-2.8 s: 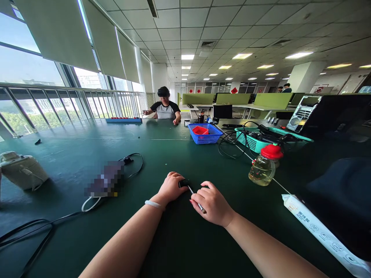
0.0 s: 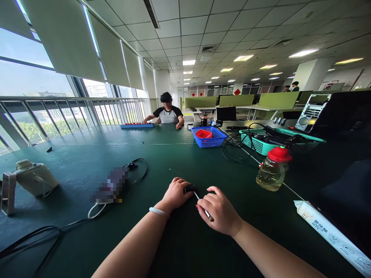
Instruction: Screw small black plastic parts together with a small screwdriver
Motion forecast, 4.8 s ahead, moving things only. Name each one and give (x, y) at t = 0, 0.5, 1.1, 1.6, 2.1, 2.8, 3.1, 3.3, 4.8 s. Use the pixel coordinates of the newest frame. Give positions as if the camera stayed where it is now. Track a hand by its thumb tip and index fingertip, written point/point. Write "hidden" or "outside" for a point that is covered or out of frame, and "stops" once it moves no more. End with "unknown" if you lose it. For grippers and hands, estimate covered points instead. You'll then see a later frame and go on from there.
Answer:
small silver screwdriver: (202, 205) (203, 206) (206, 204) (209, 199) (214, 190) (214, 191) (213, 191) (213, 191) (215, 189)
black plastic housing: (189, 188) (189, 188) (189, 188) (190, 188) (190, 189) (191, 192) (190, 193) (191, 196) (192, 196)
left hand: (193, 194)/(192, 187) (193, 194)/(192, 187) (194, 194)/(192, 187) (193, 194)/(192, 187) (194, 195)/(192, 187) (196, 199)/(196, 190) (196, 202)/(197, 193) (197, 204)/(197, 194) (198, 204)/(198, 194)
right hand: (200, 203)/(200, 210) (200, 203)/(200, 209) (203, 201)/(202, 207) (206, 195)/(206, 202) (214, 180)/(214, 189) (216, 179)/(215, 189) (216, 179)/(215, 190) (216, 178)/(214, 189) (217, 177)/(215, 186)

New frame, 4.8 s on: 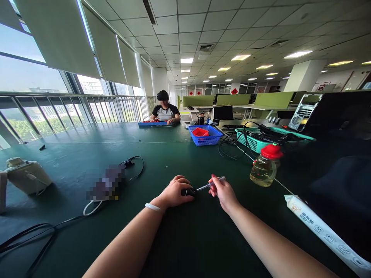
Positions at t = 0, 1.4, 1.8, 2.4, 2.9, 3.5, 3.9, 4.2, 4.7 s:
black plastic housing: (188, 192) (188, 190) (188, 190) (189, 196) (190, 196) (190, 199) stops
left hand: (193, 200)/(194, 190) (193, 197)/(193, 189) (193, 197)/(193, 189) (193, 206)/(197, 195) (192, 206)/(197, 195) (194, 211)/(198, 199) stops

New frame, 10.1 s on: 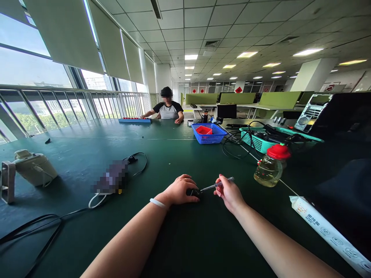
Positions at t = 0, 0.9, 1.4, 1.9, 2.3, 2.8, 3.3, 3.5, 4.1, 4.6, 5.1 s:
small silver screwdriver: (216, 185) (217, 186) (216, 186) (219, 188) (216, 189) (213, 189) (209, 193) (205, 197) (207, 191) (216, 185) (211, 189)
small black and metal insert: (197, 193) (197, 193) (197, 194) (205, 206) stops
left hand: (199, 203)/(199, 192) (199, 203)/(199, 192) (198, 201)/(199, 191) (197, 196)/(196, 186) stops
right hand: (217, 172)/(217, 183) (218, 171)/(219, 182) (218, 171)/(218, 183) (219, 171)/(220, 185) (214, 181)/(214, 190) (209, 180)/(212, 191) (205, 187)/(207, 196) (199, 194)/(202, 202) (202, 184)/(206, 194) (214, 173)/(213, 186) (207, 181)/(210, 193)

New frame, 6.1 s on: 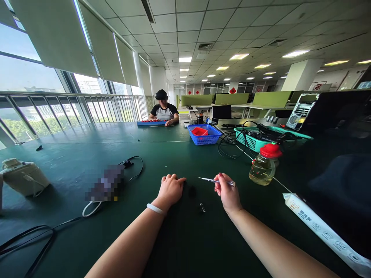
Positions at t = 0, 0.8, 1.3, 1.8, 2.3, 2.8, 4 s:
black plastic housing: (192, 192) (192, 192) hidden hidden hidden (128, 228) (95, 224)
left hand: (183, 182)/(186, 179) (185, 184)/(185, 183) (211, 200)/(204, 183) (216, 219)/(207, 200) (208, 216)/(202, 205) (134, 234)/(135, 227) (61, 220)/(70, 213)

